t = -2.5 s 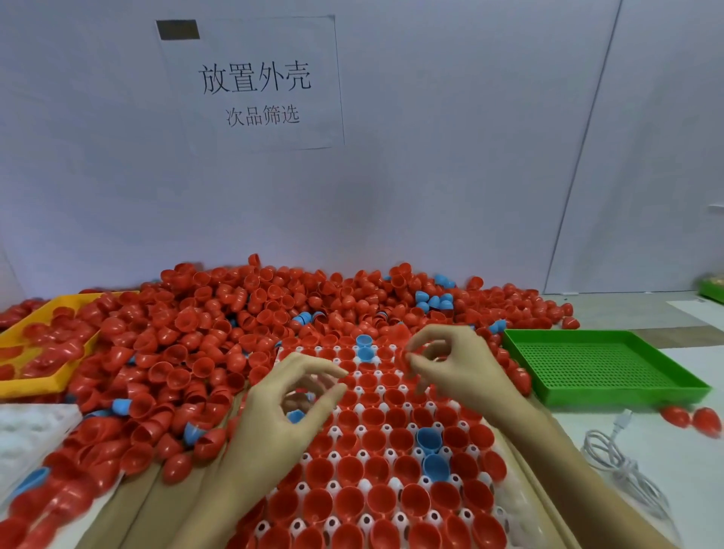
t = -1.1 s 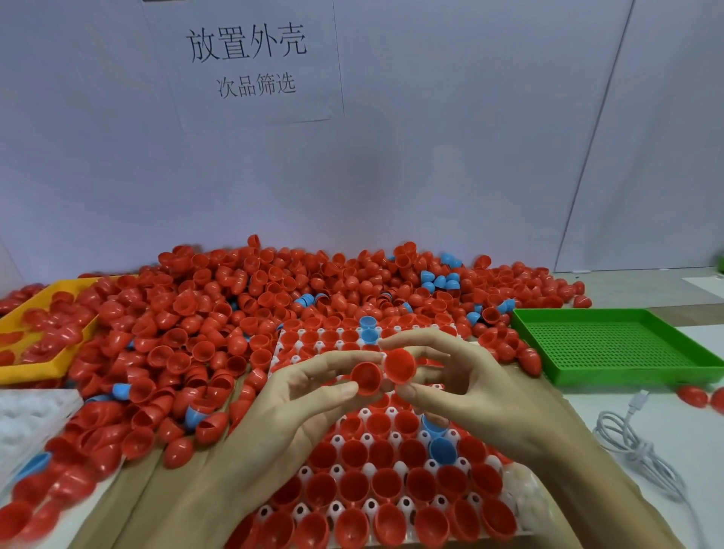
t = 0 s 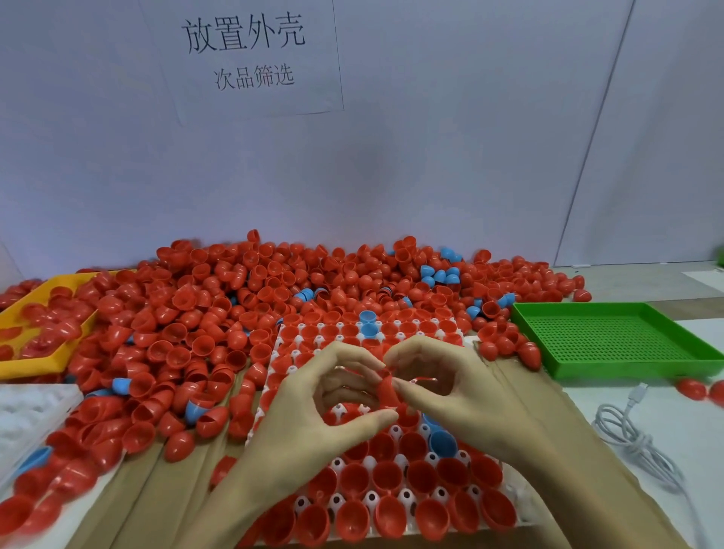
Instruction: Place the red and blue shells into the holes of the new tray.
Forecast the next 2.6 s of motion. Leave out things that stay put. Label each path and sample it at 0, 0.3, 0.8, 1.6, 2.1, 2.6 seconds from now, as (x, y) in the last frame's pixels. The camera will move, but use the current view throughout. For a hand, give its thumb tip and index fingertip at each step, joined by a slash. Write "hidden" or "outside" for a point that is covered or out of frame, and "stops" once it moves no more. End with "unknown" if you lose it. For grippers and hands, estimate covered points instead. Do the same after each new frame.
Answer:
red plastic shell: (389, 392) (415, 372) (526, 480) (534, 506) (534, 506) hidden
red plastic shell: (381, 375) (401, 342) hidden hidden hidden hidden
left hand: (394, 413)/(380, 362) (341, 357)/(344, 354) (280, 330)/(299, 354) (271, 336)/(288, 361) (265, 363)/(263, 376) (275, 351)/(274, 378)
right hand: (392, 383)/(383, 367) (415, 364)/(408, 348) (526, 468)/(512, 462) (484, 419)/(489, 425) (473, 332)/(464, 331) (475, 343)/(470, 355)

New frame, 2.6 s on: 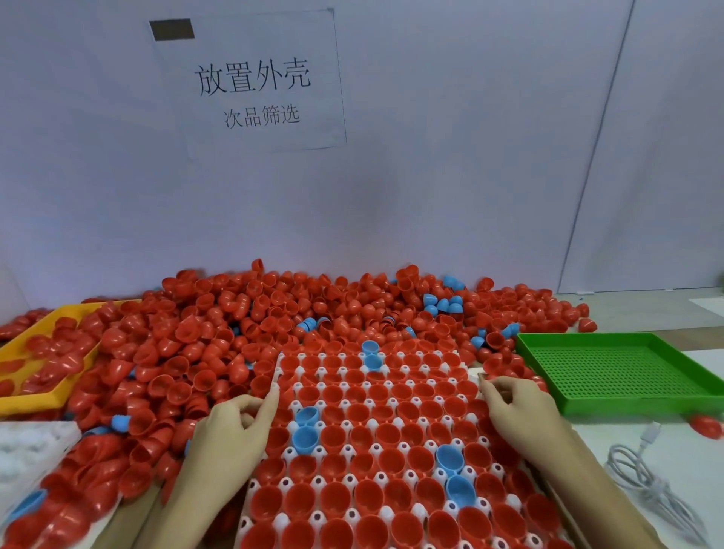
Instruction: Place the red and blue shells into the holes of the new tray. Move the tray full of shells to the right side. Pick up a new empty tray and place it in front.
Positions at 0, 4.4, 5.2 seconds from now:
white tray filled with red and blue shells: (379, 439) outside outside
empty white perforated tray: (25, 458) (25, 458) outside
left hand: (276, 387)/(275, 415) (374, 348)/(384, 351) (40, 457)/(17, 429)
right hand: (480, 377)/(475, 389) (393, 367)/(375, 361) (398, 395)/(381, 386)

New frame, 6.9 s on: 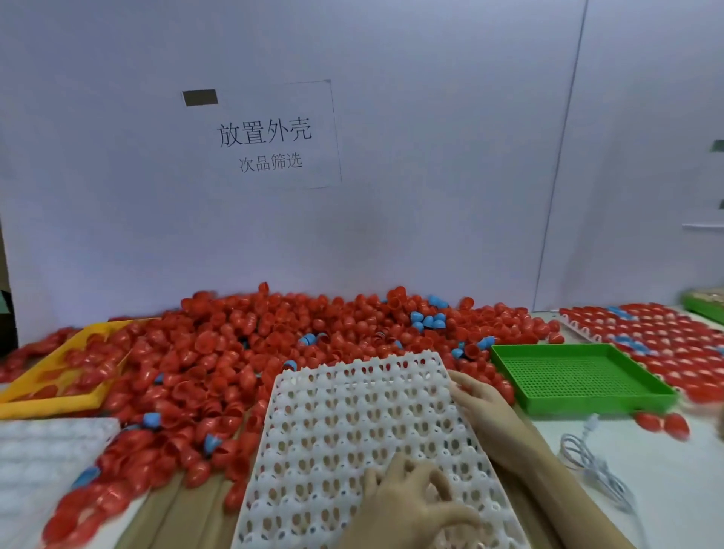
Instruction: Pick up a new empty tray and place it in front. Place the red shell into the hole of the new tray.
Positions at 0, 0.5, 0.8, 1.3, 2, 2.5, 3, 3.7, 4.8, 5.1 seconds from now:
empty white perforated tray: (368, 453) (374, 444) (386, 441) (409, 450) (371, 445) (367, 437) (366, 424) (374, 422) stops
left hand: (474, 533)/(477, 496) (356, 427)/(348, 389) (370, 431)/(340, 400) (279, 386)/(281, 394) (273, 404)/(271, 400) (275, 407)/(273, 402) (267, 339)/(268, 337) (296, 335)/(295, 331) (371, 384)/(358, 359) (364, 374)/(357, 375)
right hand: (437, 383)/(432, 369) (445, 384)/(437, 368) (444, 401)/(441, 383) (450, 371)/(433, 366) (421, 366)/(415, 366) (429, 355)/(435, 379) (428, 354)/(420, 356) (425, 355)/(414, 358) (384, 381)/(370, 362) (383, 372)/(370, 380)

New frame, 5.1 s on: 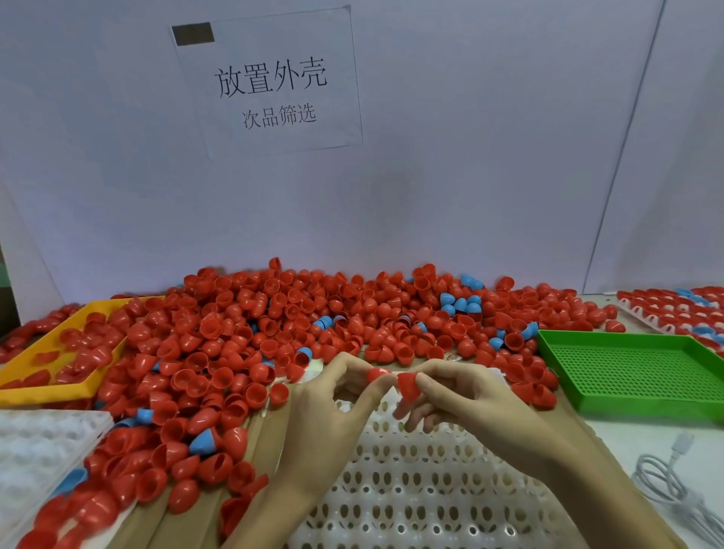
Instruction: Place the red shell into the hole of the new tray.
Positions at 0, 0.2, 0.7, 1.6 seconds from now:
left hand: (392, 378)/(383, 378) (390, 378)/(386, 377) (325, 357)/(331, 345) (323, 376)/(324, 343)
right hand: (416, 376)/(398, 383) (413, 379)/(401, 388) (414, 392)/(402, 379) (437, 412)/(429, 362)

